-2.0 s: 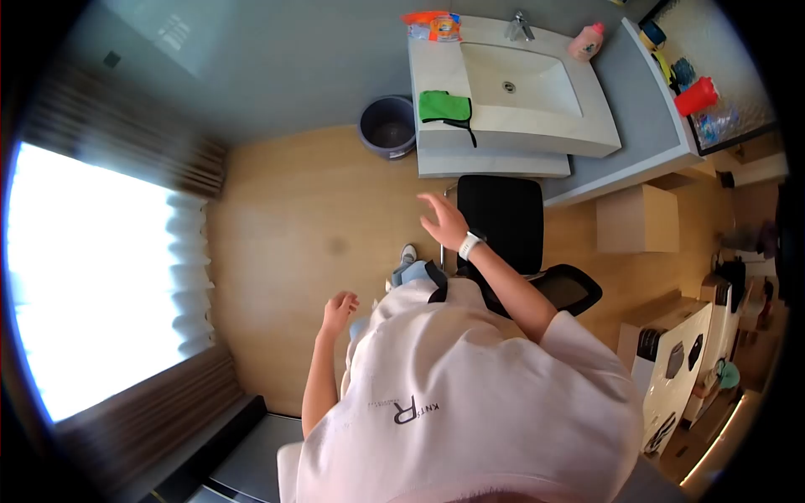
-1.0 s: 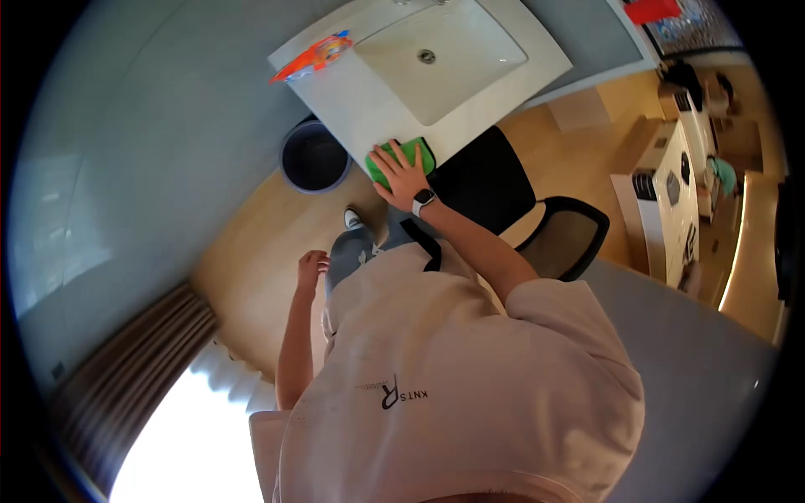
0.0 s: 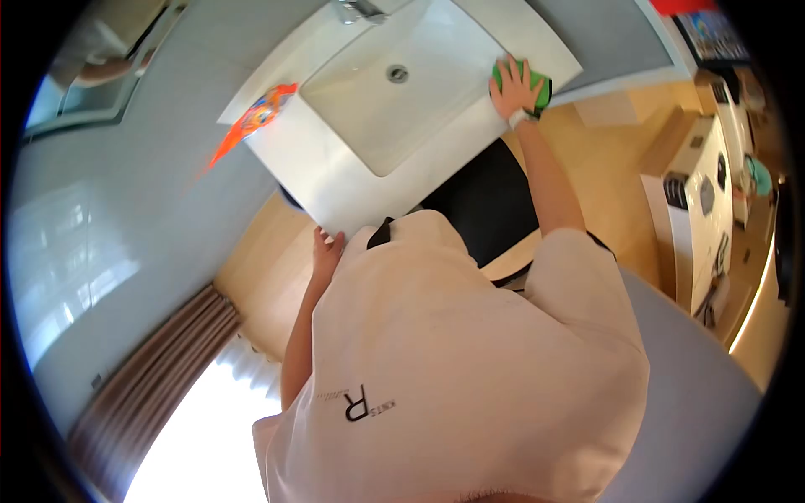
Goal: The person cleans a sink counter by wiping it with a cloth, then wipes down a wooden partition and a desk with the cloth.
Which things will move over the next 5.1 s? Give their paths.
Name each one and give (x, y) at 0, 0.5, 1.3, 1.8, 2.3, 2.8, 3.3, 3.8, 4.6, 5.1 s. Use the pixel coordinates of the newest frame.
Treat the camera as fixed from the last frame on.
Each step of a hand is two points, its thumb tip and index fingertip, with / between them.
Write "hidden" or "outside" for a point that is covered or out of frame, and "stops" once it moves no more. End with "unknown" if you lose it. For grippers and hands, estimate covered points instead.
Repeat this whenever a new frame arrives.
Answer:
green cloth with black trim: (521, 88) (495, 102) (428, 167) (429, 164) (430, 164) (439, 155) (440, 156) (538, 82) outside outside
left hand: (342, 228)/(324, 219) (347, 224)/(323, 211) (362, 210)/(334, 172) unknown
right hand: (492, 77)/(499, 56) (475, 103)/(468, 82) (421, 181)/(401, 161) (421, 179)/(403, 157) (418, 174)/(405, 148) (429, 167)/(421, 134) (432, 169)/(412, 152) (517, 76)/(525, 53) outside outside

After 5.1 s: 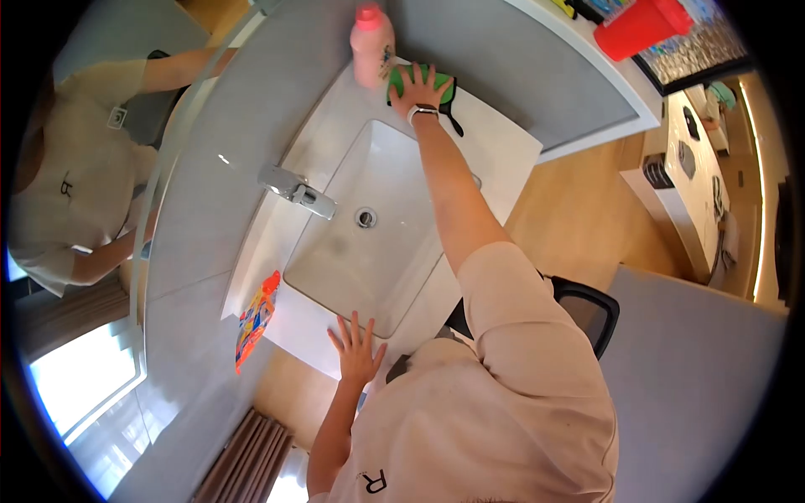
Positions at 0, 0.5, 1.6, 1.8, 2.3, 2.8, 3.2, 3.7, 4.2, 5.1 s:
green cloth with black trim: (421, 88) (504, 141) (482, 239) (482, 241) (409, 342) (482, 233) (384, 362) (326, 350) (372, 375) (371, 379)
left hand: (385, 342)/(370, 317) (385, 343)/(366, 318) (380, 366)/(369, 347) (380, 369)/(369, 351) (379, 372)/(367, 355) (382, 382)/(369, 368) (384, 381)/(363, 367) (370, 386)/(336, 382) (370, 391)/(329, 385) (366, 382)/(356, 372)
right hand: (395, 84)/(404, 62) (478, 132)/(490, 109) (456, 255)/(448, 230) (457, 245)/(459, 218) (406, 358)/(383, 354) (458, 238)/(452, 215) (391, 376)/(365, 383) (323, 366)/(297, 358) (376, 386)/(351, 389) (378, 394)/(349, 392)

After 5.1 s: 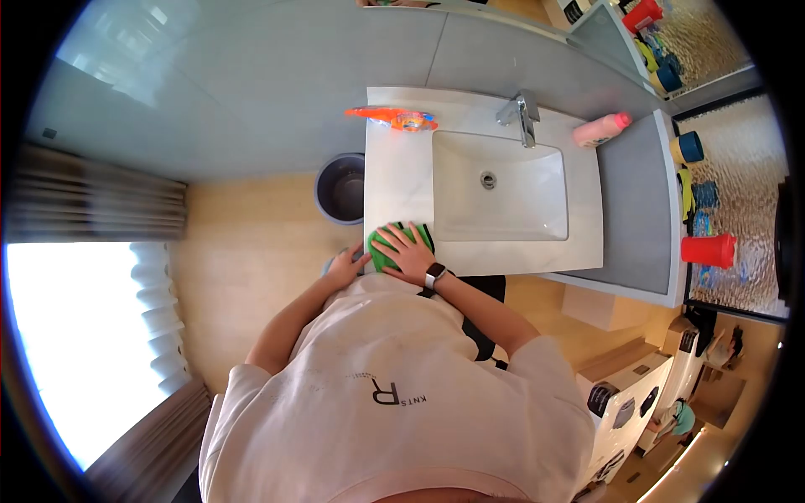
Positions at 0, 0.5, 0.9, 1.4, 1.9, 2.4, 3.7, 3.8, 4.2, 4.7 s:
green cloth with black trim: (401, 246) (400, 177) (398, 244) (398, 232) (403, 188) (414, 214) (417, 254) (438, 260) (475, 260) (415, 242)
left hand: (368, 252)/(365, 241) (371, 253)/(365, 239) (359, 239)/(358, 245) (364, 245)/(364, 249) (364, 244)/(366, 251) (364, 245)/(366, 250) (352, 235)/(362, 246) (360, 239)/(365, 249) (377, 262)/(366, 247) (379, 261)/(369, 249)
right hand: (384, 263)/(373, 235) (377, 185)/(379, 158) (382, 258)/(370, 232) (380, 249)/(371, 222) (380, 194)/(382, 166) (393, 224)/(390, 196) (400, 275)/(388, 251) (424, 279)/(412, 256) (462, 275)/(451, 252) (393, 255)/(391, 224)

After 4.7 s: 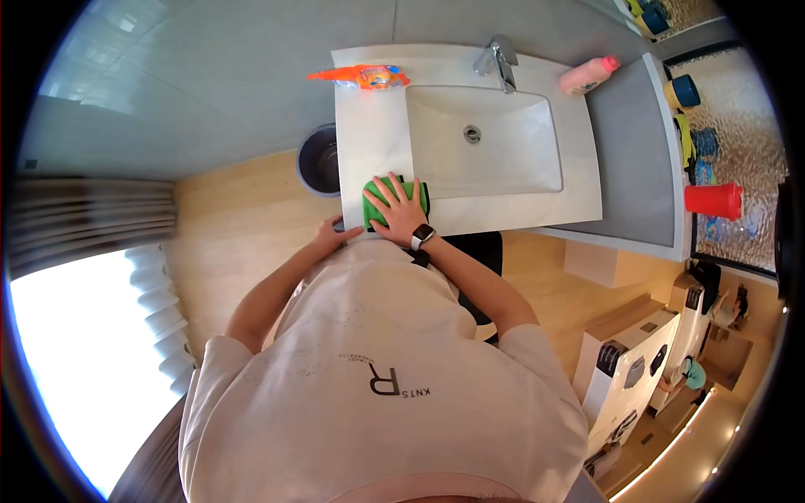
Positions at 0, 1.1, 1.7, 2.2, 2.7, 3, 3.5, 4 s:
green cloth with black trim: (395, 202) (391, 209) (464, 217) (405, 207) (514, 211) (477, 214) (475, 217) (437, 216)
left hand: (361, 227)/(351, 216) (374, 236)/(368, 192) stops
right hand: (374, 219)/(367, 187) (373, 228)/(363, 204) (448, 233)/(439, 208) (383, 217)/(377, 189) (497, 220)/(495, 193) (457, 224)/(454, 196) (460, 231)/(450, 207) (416, 225)/(413, 200)

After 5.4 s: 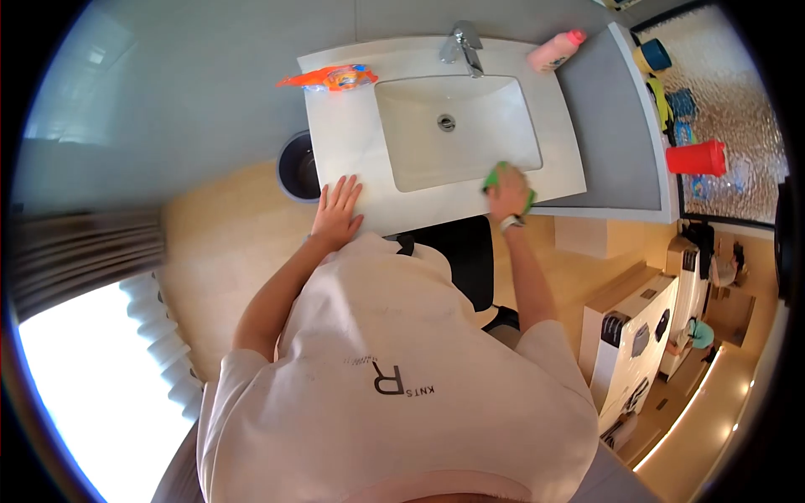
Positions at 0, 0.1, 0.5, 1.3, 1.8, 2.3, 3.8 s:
green cloth with black trim: (508, 186) (460, 194) (517, 181) (524, 179) (436, 206) (553, 185) (516, 76)
right hand: (491, 184)/(498, 162) (441, 201)/(441, 174) (503, 178)/(506, 158) (509, 174)/(517, 155) (420, 210)/(419, 185) (542, 170)/(558, 161) (505, 66)/(515, 57)

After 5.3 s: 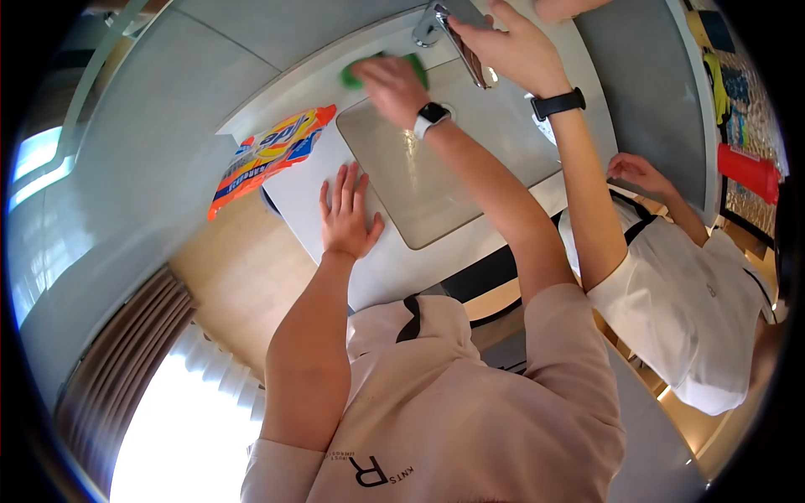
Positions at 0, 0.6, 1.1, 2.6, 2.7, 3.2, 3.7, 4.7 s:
green cloth with black trim: (385, 72) (417, 219) (406, 335) (461, 461) (482, 418) (443, 365) (363, 300) (380, 357)
left hand: (376, 213)/(363, 171) (378, 212)/(362, 171) (369, 227)/(363, 195) (466, 428)/(475, 403) (466, 423)/(476, 399) (457, 407)/(465, 364) (439, 409)/(457, 366) (420, 426)/(434, 401)
right hand: (370, 81)/(357, 67) (433, 194)/(420, 185) (431, 308)/(395, 298) (458, 460)/(475, 463) (485, 424)/(494, 406) (480, 361)/(452, 341) (371, 319)/(375, 288) (406, 363)/(380, 325)

